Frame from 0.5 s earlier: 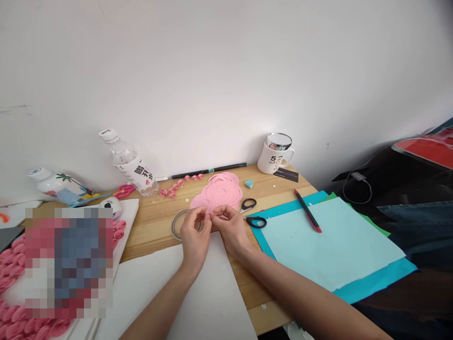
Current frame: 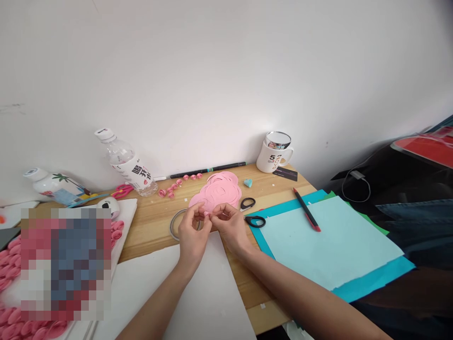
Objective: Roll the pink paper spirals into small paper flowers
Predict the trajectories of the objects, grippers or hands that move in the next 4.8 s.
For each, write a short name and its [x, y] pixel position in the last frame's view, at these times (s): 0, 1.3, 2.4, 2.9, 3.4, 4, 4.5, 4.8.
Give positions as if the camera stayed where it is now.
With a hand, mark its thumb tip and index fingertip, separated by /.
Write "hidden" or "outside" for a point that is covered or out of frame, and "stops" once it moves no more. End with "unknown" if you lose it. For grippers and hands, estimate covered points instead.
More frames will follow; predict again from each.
black-handled scissors: [247, 214] [247, 214] [247, 214] [247, 214] [245, 216] [252, 212] [218, 227] [205, 230]
thin roll of white tape: [181, 225] [181, 225] [192, 227] [188, 220] [187, 218] stops
small rolled pink paper flower: [207, 213] [208, 214] [188, 205] [178, 203] [167, 202] [161, 200] stops
left hand: [209, 215]/[205, 205] [208, 215]/[210, 211] [188, 209]/[195, 202] [178, 206]/[182, 199] [170, 206]/[172, 195] [165, 205]/[164, 195] stops
right hand: [209, 216]/[215, 215] [210, 215]/[215, 215] [200, 233]/[192, 234] [198, 231]/[194, 211] [258, 217]/[234, 208] [259, 215]/[247, 208] [205, 251]/[207, 229] [193, 249]/[199, 237]

